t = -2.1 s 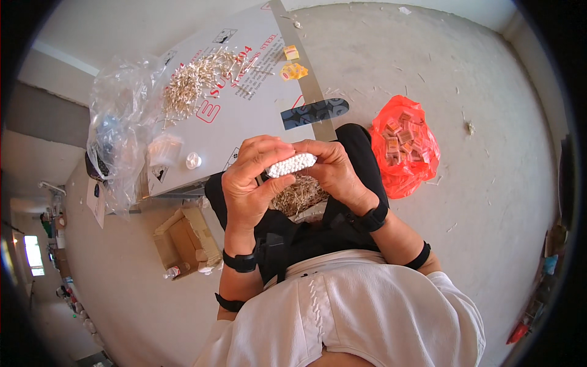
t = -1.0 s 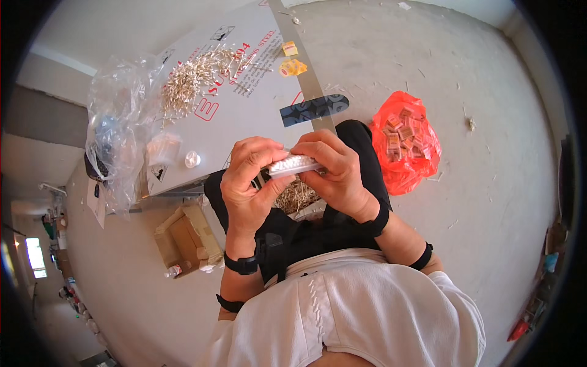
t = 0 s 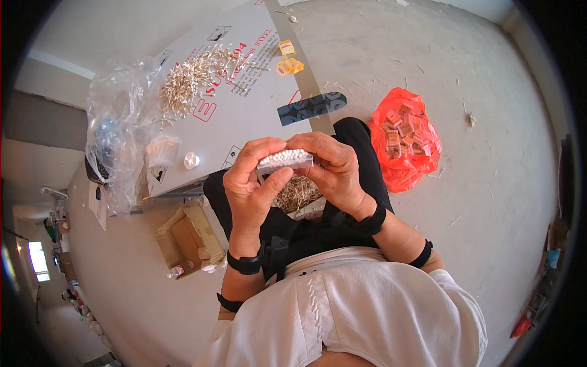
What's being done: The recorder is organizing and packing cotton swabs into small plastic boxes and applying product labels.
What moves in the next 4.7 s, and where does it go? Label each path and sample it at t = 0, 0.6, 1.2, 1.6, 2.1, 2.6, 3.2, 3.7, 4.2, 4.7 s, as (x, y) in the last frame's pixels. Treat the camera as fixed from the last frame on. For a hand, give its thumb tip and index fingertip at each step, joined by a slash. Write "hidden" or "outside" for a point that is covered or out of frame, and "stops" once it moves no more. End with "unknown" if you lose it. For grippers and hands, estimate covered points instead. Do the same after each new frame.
filled packet of cotton swabs with yellow label: (285, 161) (287, 165) (280, 159) (286, 156) (344, 137) hidden hidden hidden hidden hidden
small empty clear zip bag: hidden hidden hidden hidden hidden hidden hidden hidden (171, 153) (203, 148)
left hand: (288, 168)/(280, 149) (297, 169)/(286, 151) (285, 159)/(275, 145) (293, 153)/(283, 141) (278, 149)/(279, 144) (286, 154)/(288, 156) (230, 187)/(231, 194) (177, 163)/(174, 165) (177, 160)/(174, 163) (206, 150)/(205, 155)
right hand: (294, 168)/(291, 147) (296, 169)/(292, 151) (293, 171)/(294, 165) (297, 169)/(300, 166) (348, 142)/(350, 149) (375, 141)/(373, 139) (357, 142)/(352, 140) (330, 149)/(327, 149) (318, 153)/(317, 153) (251, 143)/(253, 144)

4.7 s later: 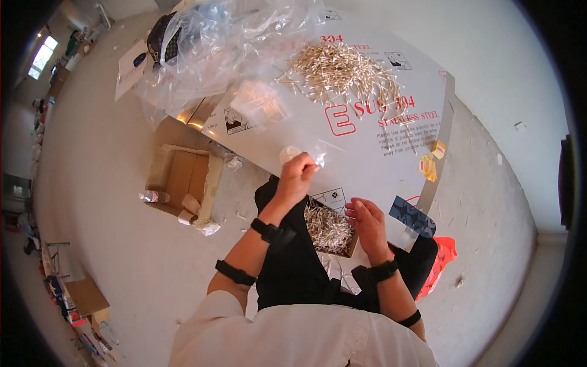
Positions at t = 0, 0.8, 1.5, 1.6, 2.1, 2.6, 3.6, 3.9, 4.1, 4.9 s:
small empty clear zip bag: (316, 160) (347, 193) (371, 228) (370, 225) (381, 235) (382, 250) (411, 247) (415, 237) (426, 244) (435, 251)
left hand: (317, 165)/(311, 167) (351, 167)/(348, 169) (283, 149)/(285, 147) (286, 158)/(286, 156) (283, 148)/(282, 148) (311, 165)/(312, 163) (379, 228)/(375, 229) (393, 229)/(385, 232) (404, 233)/(395, 236) (412, 239)/(402, 239)
right hand: (359, 202)/(354, 199) (368, 184)/(352, 179) (367, 225)/(364, 225) (365, 225)/(362, 225) (373, 230)/(370, 230) (375, 235)/(371, 238) (393, 241)/(394, 238) (392, 239)/(390, 234) (402, 241)/(401, 239) (408, 246)/(402, 250)

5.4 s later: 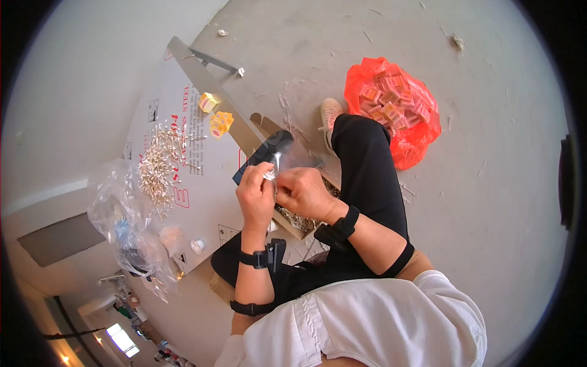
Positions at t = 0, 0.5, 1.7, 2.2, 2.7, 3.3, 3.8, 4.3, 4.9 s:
small empty clear zip bag: (285, 162) (297, 111) (278, 149) stops
left hand: (267, 177)/(269, 165) (288, 120)/(286, 115) (267, 143)/(268, 133) (260, 151)/(257, 146) (188, 95)/(185, 85) (231, 247)/(230, 246) (240, 254)/(238, 252) (247, 253)/(244, 250) (223, 216)/(216, 213)
right hand: (280, 188)/(287, 190) (304, 129)/(300, 132) (279, 164)/(284, 167) (275, 174)/(289, 175) (295, 140)/(302, 134) (217, 42)/(227, 40) (193, 49)/(197, 48) (174, 128)/(172, 112) (195, 154)/(191, 153)

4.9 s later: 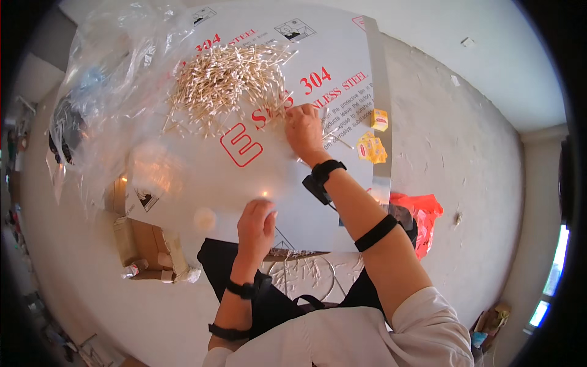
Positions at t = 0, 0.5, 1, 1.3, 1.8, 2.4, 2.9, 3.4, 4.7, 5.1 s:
bunch of wooden cotton swabs: (299, 128) (298, 165) (299, 189) (303, 188) (305, 189) (308, 189) (312, 190) (316, 201) (315, 200) (310, 203)
left hand: (272, 214)/(271, 206) (294, 200)/(284, 186) (289, 200)/(288, 195) (282, 184)/(279, 177) (270, 163)/(265, 164) (294, 240)/(289, 237) (299, 196)/(297, 186) (306, 206)/(307, 197) (304, 178)/(298, 175) (273, 187)/(267, 182)
right hand: (291, 120)/(287, 114) (332, 152)/(342, 136) (316, 189)/(315, 184) (315, 202)/(319, 184) (316, 209)/(323, 189) (322, 208)/(328, 188) (326, 207)/(331, 188) (326, 212)/(329, 191) (320, 211)/(322, 200) (321, 211)/(325, 194)

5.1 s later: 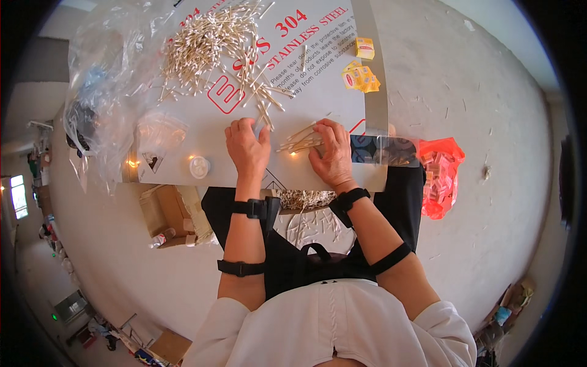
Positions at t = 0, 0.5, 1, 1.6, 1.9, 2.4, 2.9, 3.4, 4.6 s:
bunch of wooden cotton swabs: (302, 140) (307, 135) (311, 136) (314, 132) (310, 141) (314, 143) (321, 147) (324, 144) (327, 149)
left hand: (266, 129)/(258, 124) (294, 129)/(295, 124) (299, 128)/(301, 123) unknown
right hand: (317, 149)/(318, 130) (317, 150)/(318, 133) (326, 147)/(324, 125) (340, 136)/(341, 126) (339, 134)/(335, 121) (336, 125)/(331, 110) (346, 131)/(341, 118) stops

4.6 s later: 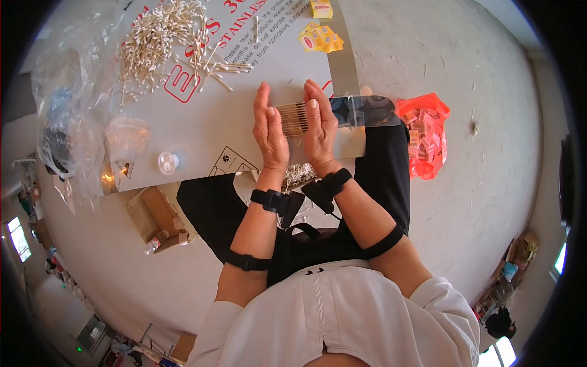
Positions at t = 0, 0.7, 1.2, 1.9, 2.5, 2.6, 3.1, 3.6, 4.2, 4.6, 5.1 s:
bunch of wooden cotton swabs: (293, 119) (303, 115) (303, 115) (306, 112) (302, 110) (308, 107) (307, 110) (310, 115) stops
left hand: (272, 106)/(265, 85) (244, 130)/(242, 114) (286, 146)/(281, 124) (310, 122)/(288, 90) (301, 126)/(282, 90) (308, 126)/(289, 89) (306, 123)/(292, 93) unknown
right hand: (312, 100)/(307, 86) (341, 127)/(335, 122) (323, 152)/(321, 148) (340, 159)/(339, 153) (380, 188)/(378, 183) (374, 174)/(372, 169) (336, 138)/(338, 132) (321, 126)/(324, 118) (322, 129)/(326, 122) (323, 127)/(325, 120) (324, 122)/(324, 111)

